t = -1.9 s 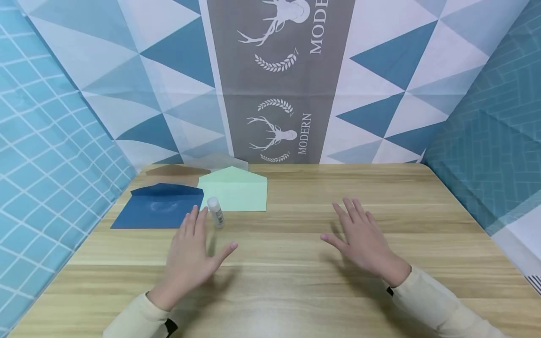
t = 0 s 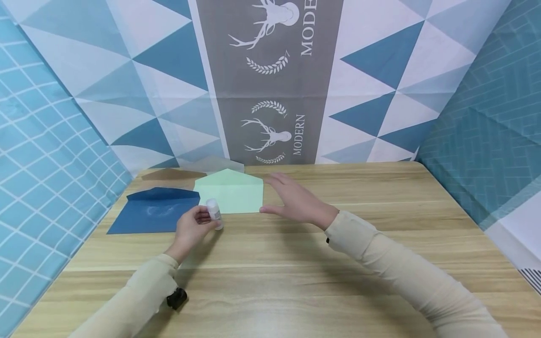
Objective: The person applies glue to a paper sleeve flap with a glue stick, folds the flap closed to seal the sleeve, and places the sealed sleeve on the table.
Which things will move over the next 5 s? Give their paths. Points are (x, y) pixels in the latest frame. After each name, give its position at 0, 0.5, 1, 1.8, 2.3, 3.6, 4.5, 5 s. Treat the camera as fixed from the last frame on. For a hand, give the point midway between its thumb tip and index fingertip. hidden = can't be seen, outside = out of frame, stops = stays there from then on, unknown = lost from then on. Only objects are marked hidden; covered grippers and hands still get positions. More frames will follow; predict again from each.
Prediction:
white glue stick: (216, 216) (234, 207) (256, 195) (266, 194) (266, 194) (272, 200) (265, 202) (267, 204)
translucent glue stick cap: (212, 205) (240, 198) (269, 187) (282, 186) (283, 187) (294, 195) (328, 197) (361, 210)
left hand: (210, 218) (229, 212) (251, 198) (259, 197) (260, 197) (266, 204) (260, 205) (261, 207)
right hand: (257, 195) (260, 191) (263, 187) (268, 187) (275, 190) (286, 199) (322, 201) (355, 212)

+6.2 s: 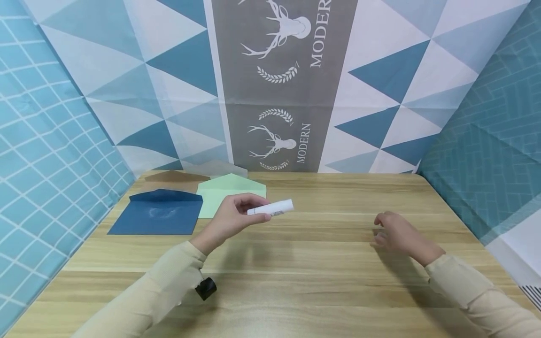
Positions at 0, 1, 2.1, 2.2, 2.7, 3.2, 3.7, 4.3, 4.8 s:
white glue stick: (270, 208) (286, 217) (295, 212) (296, 214) (296, 225) (293, 215) (296, 237) (292, 217) (298, 231)
left hand: (265, 211) (279, 221) (272, 211) (272, 213) (275, 226) (272, 214) (277, 239) (270, 221) (275, 237)
right hand: (371, 235) (284, 223) (290, 217) (290, 219) (293, 230) (291, 220) (295, 242) (291, 221) (294, 235)

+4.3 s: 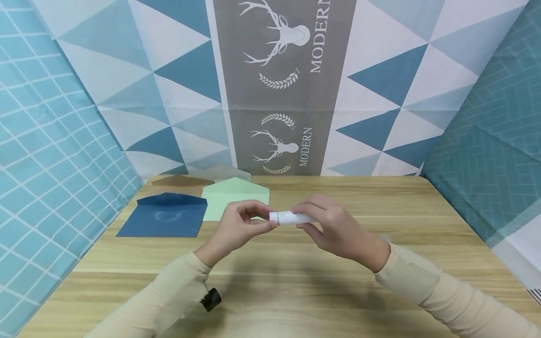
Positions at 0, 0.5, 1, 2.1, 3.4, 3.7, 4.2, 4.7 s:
white glue stick: (292, 218) (298, 232) (292, 222) (294, 222) (298, 219) (298, 220) (298, 224) (298, 224)
left hand: (271, 222) (275, 237) (268, 222) (271, 225) (273, 219) (274, 222) stops
right hand: (291, 222) (294, 236) (291, 227) (294, 226) (295, 222) (294, 224) (294, 229) (293, 229)

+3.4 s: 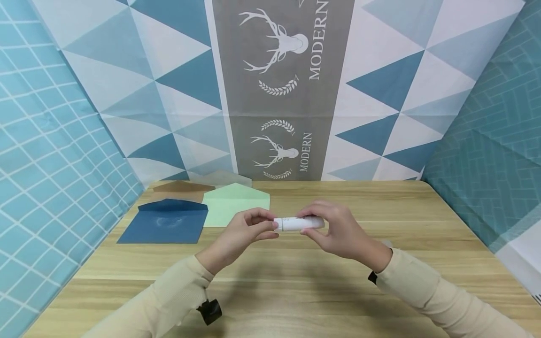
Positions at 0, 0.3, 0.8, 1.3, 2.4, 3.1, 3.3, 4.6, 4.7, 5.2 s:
white glue stick: (298, 223) (297, 224) (298, 229) (297, 229) (288, 241) (285, 229) (284, 228) (251, 212) (246, 208) (238, 204)
left hand: (272, 224) (273, 227) (273, 234) (274, 231) (279, 238) (278, 227) (277, 224) (247, 213) (243, 211) (235, 206)
right hand: (294, 227) (294, 228) (293, 234) (292, 234) (286, 251) (285, 242) (286, 243) (276, 221) (275, 213) (266, 195)

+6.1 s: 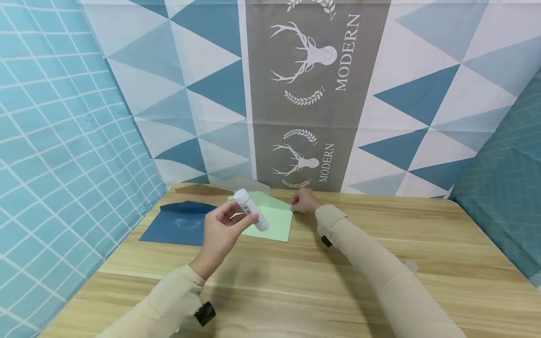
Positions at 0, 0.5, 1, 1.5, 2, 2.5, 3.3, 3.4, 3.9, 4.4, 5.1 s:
white glue stick: (251, 210) (257, 213) (265, 220) (276, 231) (286, 243) (299, 251) (320, 252) (322, 252) (335, 252) (339, 256) (331, 252)
light green paper envelope: (258, 217) (274, 222) (294, 235) (314, 258) (323, 274) (327, 277) (328, 275) (328, 275) (332, 275) stops
left hand: (247, 211) (253, 215) (262, 221) (271, 230) (284, 245) (297, 252) (319, 253) (321, 253) (335, 258) (339, 262) (329, 259)
right hand: (287, 210) (303, 208) (327, 218) (350, 238) (358, 258) stops

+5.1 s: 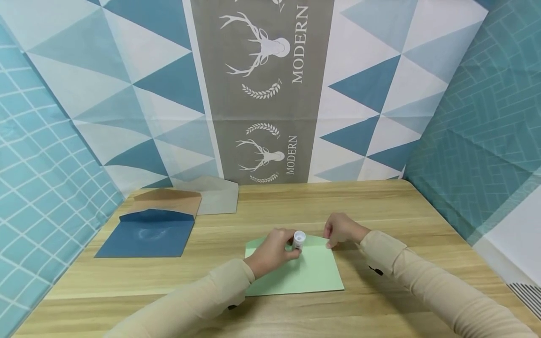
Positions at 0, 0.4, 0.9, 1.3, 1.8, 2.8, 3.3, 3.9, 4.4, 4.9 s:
white glue stick: (298, 242) (289, 241) (277, 242) (265, 241) (254, 237) (297, 241) (280, 242) (267, 243) (280, 238) (304, 245)
left hand: (297, 250) (289, 249) (276, 250) (264, 249) (254, 241) (296, 251) (278, 251) (265, 250) (281, 246) (304, 255)

